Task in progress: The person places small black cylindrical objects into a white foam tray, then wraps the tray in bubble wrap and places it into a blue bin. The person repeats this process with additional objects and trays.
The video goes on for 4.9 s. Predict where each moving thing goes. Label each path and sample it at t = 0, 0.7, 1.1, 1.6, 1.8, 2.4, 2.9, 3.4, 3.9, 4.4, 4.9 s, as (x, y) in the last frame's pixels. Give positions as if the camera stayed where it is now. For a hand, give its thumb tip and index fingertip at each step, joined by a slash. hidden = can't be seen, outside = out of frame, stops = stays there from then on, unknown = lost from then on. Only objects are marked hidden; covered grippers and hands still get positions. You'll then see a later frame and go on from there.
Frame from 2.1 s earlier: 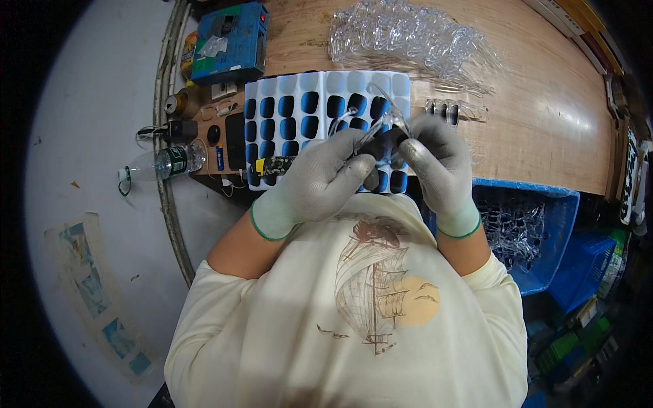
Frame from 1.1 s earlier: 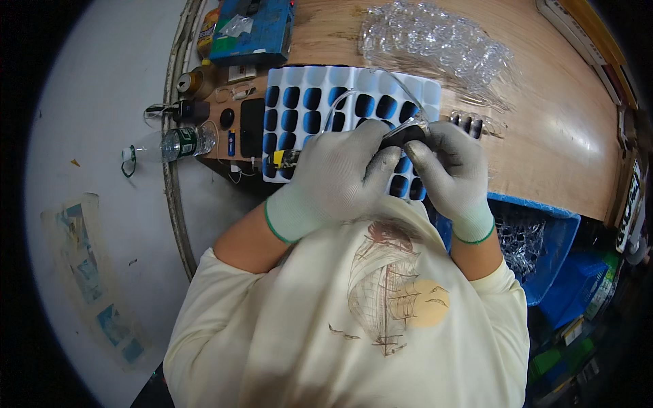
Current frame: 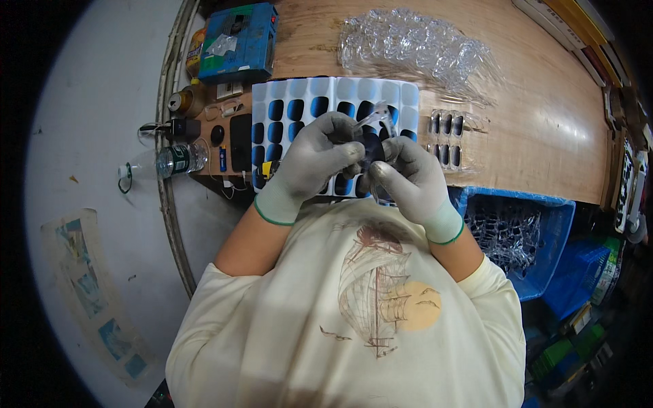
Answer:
clear glasses frame: (375, 143) (394, 157) (393, 157) (469, 138) (469, 139) (472, 142) stops
clear glasses frame: hidden hidden hidden hidden hidden hidden (288, 46) (333, 137) (413, 158) (383, 143) (352, 123)
dark sunglass lens: (371, 146) (390, 165) (387, 164) hidden hidden hidden hidden hidden hidden hidden hidden
dark sunglass lens: hidden (389, 117) (389, 117) (389, 117) (389, 117) (389, 117) (391, 115) (398, 159) (415, 168) (381, 155) (344, 130)
left hand: (358, 146)/(358, 134) (377, 177)/(381, 168) (377, 174)/(376, 161) (351, 134)/(348, 116) (321, 108)/(316, 93) (343, 43)/(334, 41) (287, 29)/(287, 30) (331, 165)/(333, 156) (400, 181)/(398, 176) (373, 173)/(367, 158) (343, 146)/(338, 134)
right hand: (375, 164)/(369, 156) (400, 174)/(390, 173) (390, 181)/(395, 179) (469, 138)/(472, 139) (474, 134)/(482, 130) (425, 51)/(462, 52) (390, 124)/(402, 114) (391, 164)/(391, 150) (425, 166)/(417, 164) (391, 151)/(389, 166) (354, 145)/(359, 142)

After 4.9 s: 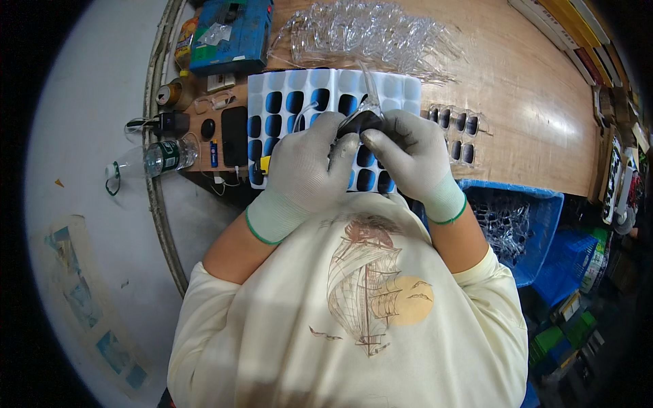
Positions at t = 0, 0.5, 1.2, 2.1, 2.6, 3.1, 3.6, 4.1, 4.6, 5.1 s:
clear glasses frame: (363, 116) (330, 155) (393, 146) (408, 147) (413, 151) (495, 136) (455, 132) stops
clear glasses frame: hidden hidden hidden hidden hidden hidden hidden (275, 34) (311, 128) (414, 157)
dark sunglass lens: (361, 124) (353, 168) hidden hidden hidden hidden hidden hidden hidden hidden
dark sunglass lens: (273, 102) (274, 100) (385, 151) (401, 152) (405, 160) hidden hidden hidden hidden hidden
dark sunglass lens: hidden hidden hidden hidden hidden (366, 106) (366, 106) (368, 107) (378, 144) (409, 165)
left hand: (355, 140)/(349, 127) (288, 103)/(276, 90) (368, 151)/(365, 139) (387, 154)/(385, 145) (389, 169)/(392, 155) (363, 146)/(361, 125) (294, 26)/(279, 19) (281, 24)/(280, 25) (318, 146)/(322, 133) (396, 184)/(397, 172)
right hand: (365, 139)/(369, 136) (375, 174)/(375, 165) (382, 170)/(380, 155) (408, 164)/(394, 162) (410, 175)/(408, 168) (485, 135)/(487, 129) (452, 134)/(453, 136) (378, 115)/(387, 104) (376, 145)/(379, 128) (423, 166)/(419, 166)

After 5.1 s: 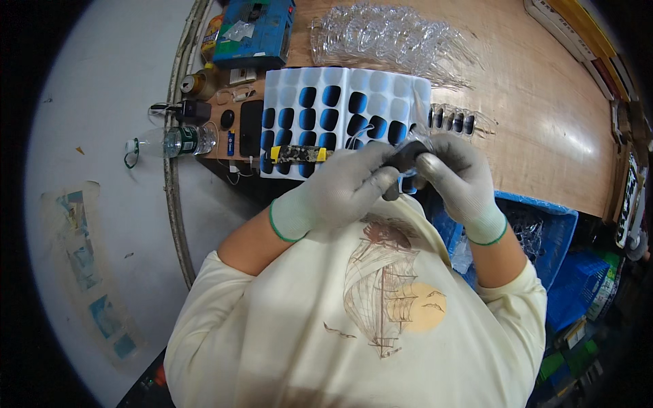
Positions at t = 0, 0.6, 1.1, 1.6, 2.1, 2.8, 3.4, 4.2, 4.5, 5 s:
clear glasses frame: (411, 148) (401, 141) (358, 156) (406, 121) (395, 137) (390, 135) (393, 131) (482, 142) (480, 135) (480, 141)
clear glasses frame: hidden hidden hidden hidden hidden hidden hidden hidden (311, 48) (256, 28)
dark sunglass lens: (406, 155) (406, 149) (369, 166) hidden hidden hidden hidden hidden hidden hidden
dark sunglass lens: (307, 97) (307, 97) (307, 97) (314, 93) (390, 145) (387, 143) (388, 140) hidden hidden hidden
left hand: (392, 173)/(396, 163) (386, 163)/(384, 154) (344, 140)/(346, 124) (322, 101)/(320, 99) (380, 145)/(385, 136) (376, 146)/(381, 142) (376, 152)/(379, 143) (306, 28)/(297, 21) (321, 36)/(320, 40) (264, 40)/(268, 40)
right hand: (420, 156)/(417, 158) (413, 158)/(410, 156) (375, 169)/(383, 153) (391, 167)/(396, 122) (400, 162)/(386, 158) (399, 161)/(389, 152) (394, 161)/(393, 145) (483, 140)/(487, 136) (480, 137)/(487, 133) (354, 108)/(363, 98)

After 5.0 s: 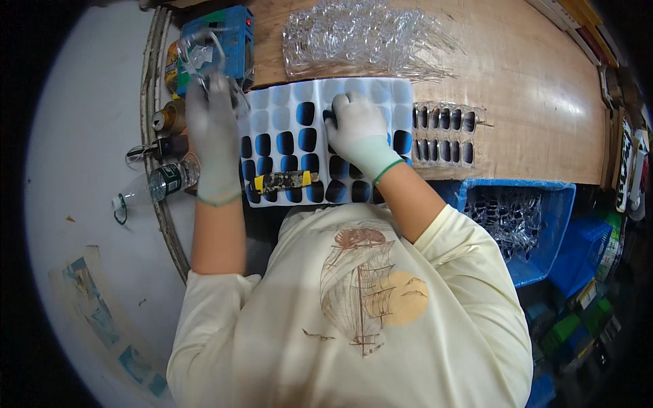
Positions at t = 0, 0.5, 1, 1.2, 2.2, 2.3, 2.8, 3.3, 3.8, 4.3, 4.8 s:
clear glasses frame: (207, 63) (373, 157) (408, 188) (396, 181) (366, 207) (366, 203) (421, 183) (402, 198) (426, 183) (413, 184) (419, 183)
dark sunglass lens: (331, 117) (376, 161) (405, 189) (393, 182) (376, 201) (389, 212) (413, 206) hidden hidden hidden hidden
dark sunglass lens: (305, 113) (305, 113) (305, 113) (305, 113) (305, 113) (306, 115) (313, 124) (390, 177) (415, 166) (401, 169) (408, 173)
left hand: (219, 76)/(224, 72) (366, 181)/(366, 162) (389, 207)/(392, 192) (380, 201)/(376, 185) (359, 197)/(357, 180) (344, 149)/(338, 130) (332, 131)/(325, 123) (381, 184)/(383, 166) (408, 182)/(411, 168) (395, 178)/(396, 165) (399, 187)/(399, 179)
right hand: (331, 123)/(339, 110) (391, 171)/(392, 151) (418, 193)/(409, 190) (403, 180)/(398, 182) (384, 205)/(388, 173) (398, 217)/(405, 202) (403, 209)/(412, 161) (403, 195)/(387, 190) (423, 179)/(403, 173) (408, 185)/(391, 180) (412, 187)/(405, 193)

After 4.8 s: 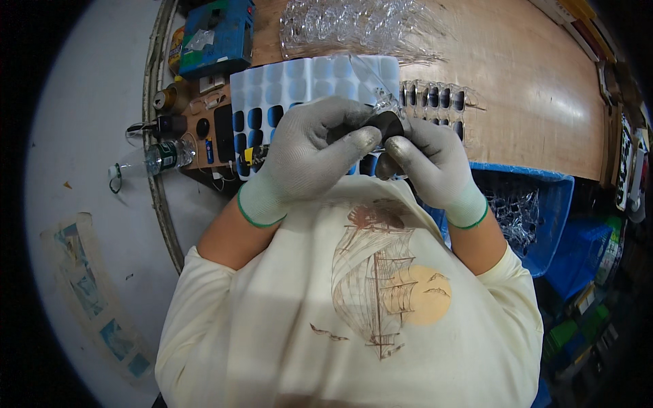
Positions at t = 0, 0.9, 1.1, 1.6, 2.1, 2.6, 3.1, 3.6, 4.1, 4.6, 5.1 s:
clear glasses frame: (389, 120) (474, 117) (474, 122) (471, 117) stops
clear glasses frame: hidden hidden (285, 38) (253, 28) (337, 112) (374, 131) (377, 136) (309, 146) (332, 174) (332, 109) (350, 142)
dark sunglass lens: hidden (389, 122) (389, 122) (410, 116) (325, 361) (378, 136) (382, 142) (323, 151) (349, 175) (344, 137) hidden
left hand: (372, 132)/(374, 129) (276, 28)/(273, 29) (283, 31)/(285, 36) (254, 51)/(249, 49) (337, 142)/(342, 124) (366, 156)/(368, 145) (363, 159)/(365, 145) (318, 165)/(316, 137) (328, 185)/(332, 163) (235, 113)/(231, 115) (262, 112)/(264, 108)
right hand: (390, 141)/(384, 150) (477, 114)/(481, 115) (471, 116)/(482, 115) (408, 113)/(409, 116) (376, 300)/(349, 292) (395, 146)/(399, 128) (392, 147)/(388, 149) (335, 161)/(340, 150) (350, 180)/(354, 150) (344, 152)/(339, 94) (362, 154)/(352, 120)

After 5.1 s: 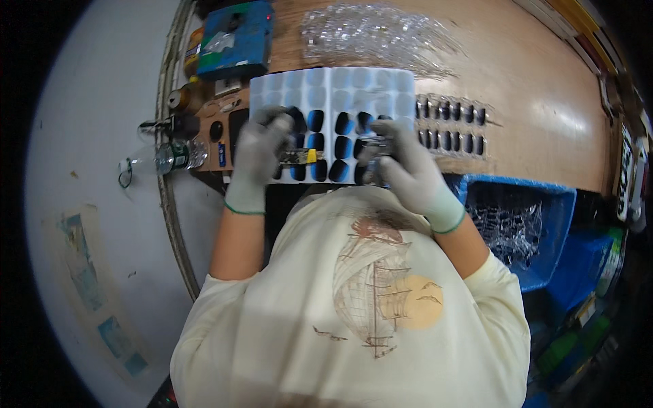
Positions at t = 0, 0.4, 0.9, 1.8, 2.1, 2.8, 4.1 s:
clear glasses frame: (375, 148) (372, 148) (380, 147) (410, 136) (488, 125) (489, 130) (489, 130)
clear glasses frame: hidden hidden hidden hidden hidden (308, 78) (381, 131)
dark sunglass lens: (286, 120) (363, 154) (374, 156) hidden hidden hidden hidden
dark sunglass lens: hidden hidden hidden hidden (396, 163) (382, 132) (389, 141)
left hand: (282, 117)/(283, 114) (345, 150)/(353, 137) (365, 156)/(370, 148) (358, 139)/(357, 125) (305, 33)/(292, 33) (308, 90)/(302, 82) (366, 157)/(363, 143)
right hand: (382, 162)/(372, 129) (377, 174)/(364, 170) (385, 171)/(371, 165) (422, 150)/(425, 145) (489, 125)/(492, 126) (379, 134)/(386, 123) (380, 156)/(387, 144)

